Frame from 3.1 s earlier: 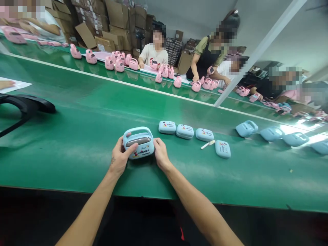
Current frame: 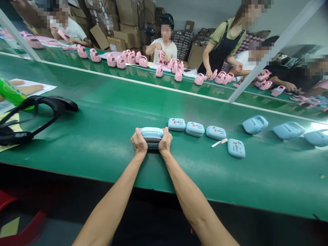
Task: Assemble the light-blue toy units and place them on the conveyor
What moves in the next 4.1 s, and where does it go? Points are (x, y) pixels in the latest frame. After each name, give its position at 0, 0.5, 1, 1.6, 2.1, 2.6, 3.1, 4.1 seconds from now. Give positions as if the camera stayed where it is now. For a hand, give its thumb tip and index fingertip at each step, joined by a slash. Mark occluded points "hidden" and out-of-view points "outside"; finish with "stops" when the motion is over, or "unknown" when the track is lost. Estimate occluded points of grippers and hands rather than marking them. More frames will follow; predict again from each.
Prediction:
light-blue toy speaker with handle: (152, 137) (152, 136) (152, 135) (150, 138) (135, 127) (141, 128) (149, 135) (148, 135)
left hand: (136, 128)/(146, 131) (135, 128)/(146, 130) (139, 120)/(149, 125) (151, 148)/(149, 130) (128, 121)/(136, 124) (141, 129)/(138, 123) (151, 142)/(147, 128) (136, 120)/(145, 127)

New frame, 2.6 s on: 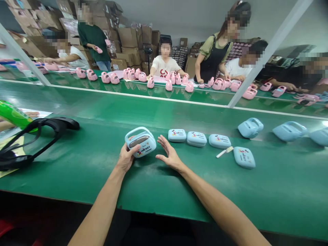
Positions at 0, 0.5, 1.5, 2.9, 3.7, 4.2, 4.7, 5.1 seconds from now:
light-blue toy speaker with handle: (141, 143) (150, 150) (148, 151) (149, 144) (151, 143) (150, 143) (171, 108) (170, 112)
left hand: (140, 145)/(138, 138) (151, 157)/(147, 142) (135, 135)/(145, 141) (139, 128)/(149, 136) (150, 151)/(148, 136) (151, 150)/(150, 135) (140, 132)/(138, 131) (141, 133)/(140, 133)
right hand: (154, 158)/(159, 136) (155, 157)/(155, 141) (158, 140)/(153, 139) unknown

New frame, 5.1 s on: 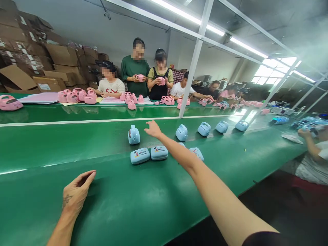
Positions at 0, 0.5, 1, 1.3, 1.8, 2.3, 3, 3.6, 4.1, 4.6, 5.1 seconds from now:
light-blue toy speaker with handle: (182, 133) (183, 131) (130, 185) (89, 210) (83, 216) (76, 223) (85, 226) (87, 225) (92, 221) stops
light-blue Mickey front cover: (140, 155) (140, 155) (140, 155) (140, 155) (136, 158) (117, 173) (102, 212) (104, 214) (104, 214) (91, 218) (94, 219)
left hand: (96, 173)/(95, 172) (96, 173)/(95, 170) (135, 186)/(122, 160) (93, 201)/(89, 191) (86, 209)/(80, 198) (78, 215)/(72, 207) (89, 212)/(81, 202) (90, 214)/(83, 203) (92, 209)/(93, 200) (83, 212)/(94, 201) (87, 214)/(87, 203)
right hand: (150, 126)/(152, 123) (180, 125)/(179, 121) (123, 146)/(118, 146) (143, 161)/(131, 153) (142, 160)/(129, 151) (125, 166)/(114, 161) (101, 244)/(91, 193) (105, 245)/(90, 197) (111, 240)/(92, 199) (108, 222)/(92, 196) (109, 236)/(90, 198)

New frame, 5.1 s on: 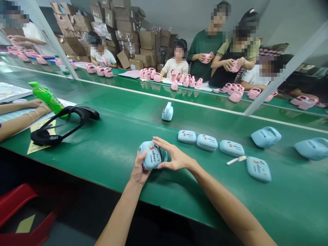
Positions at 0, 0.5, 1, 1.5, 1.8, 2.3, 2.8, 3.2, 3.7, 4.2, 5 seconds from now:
light-blue toy speaker with handle: (152, 155) (150, 156) (148, 158) (152, 156) (152, 157) (152, 156) (153, 155) (155, 155) (154, 156) (151, 155) (153, 148)
light-blue Mickey front cover: (152, 155) (146, 157) (144, 159) (151, 156) (155, 159) (158, 157) (159, 158) (161, 157) (159, 158) (156, 157) (153, 154)
left hand: (147, 151)/(146, 145) (138, 154)/(145, 143) (133, 154)/(144, 143) (145, 151)/(145, 143) (152, 154)/(143, 143) (157, 155)/(144, 143) (158, 152)/(145, 143) (159, 152)/(146, 142) (157, 151)/(146, 144) (150, 149)/(142, 144) (139, 136)/(147, 140)
right hand: (156, 172)/(150, 142) (157, 174)/(154, 136) (157, 164)/(152, 139) (155, 175)/(150, 141) (155, 180)/(150, 143) (158, 175)/(151, 143) (158, 174)/(150, 143) (160, 172)/(151, 143) (156, 174)/(149, 145) (153, 173)/(150, 139) (156, 162)/(155, 141)

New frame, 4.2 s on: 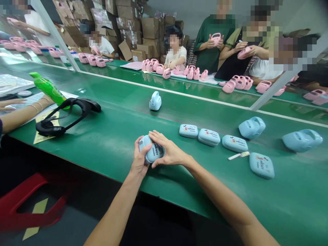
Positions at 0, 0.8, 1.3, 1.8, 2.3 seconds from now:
light-blue toy speaker with handle: (151, 149) (153, 141) (152, 142) (153, 140) (159, 140)
light-blue Mickey front cover: (155, 151) (153, 147) (152, 149) (153, 148) (161, 145)
left hand: (150, 143)/(142, 138) (138, 130)/(147, 134) (136, 131)/(143, 135) (137, 131)/(146, 135) (161, 147)/(151, 133)
right hand: (152, 166)/(149, 132) (155, 155)/(155, 134) (155, 153)/(155, 135) (162, 132)/(158, 140) (175, 128)/(162, 133)

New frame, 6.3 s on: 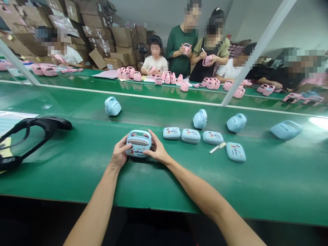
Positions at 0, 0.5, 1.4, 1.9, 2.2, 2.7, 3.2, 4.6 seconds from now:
light-blue toy speaker with handle: (139, 144) (134, 150) (148, 118) (153, 111) stops
light-blue toy speaker with handle: (200, 120) (200, 120) (200, 120) (200, 120) (191, 117) (163, 143) (135, 162) (136, 167)
light-blue Mickey front cover: (138, 148) (136, 157) hidden hidden hidden hidden hidden hidden
left hand: (132, 141)/(133, 134) (120, 140)/(133, 139) (125, 143)/(126, 139) (129, 141)/(129, 140) (130, 141)/(129, 139) (164, 166)/(157, 141) (121, 163)/(129, 154) (127, 163)/(131, 155)
right hand: (142, 153)/(147, 130) (140, 158)/(139, 141) (161, 115)/(163, 117) (185, 109)/(186, 106) (195, 110)/(195, 107) (158, 127)/(155, 125) (173, 131)/(170, 123) (174, 139)/(162, 133)

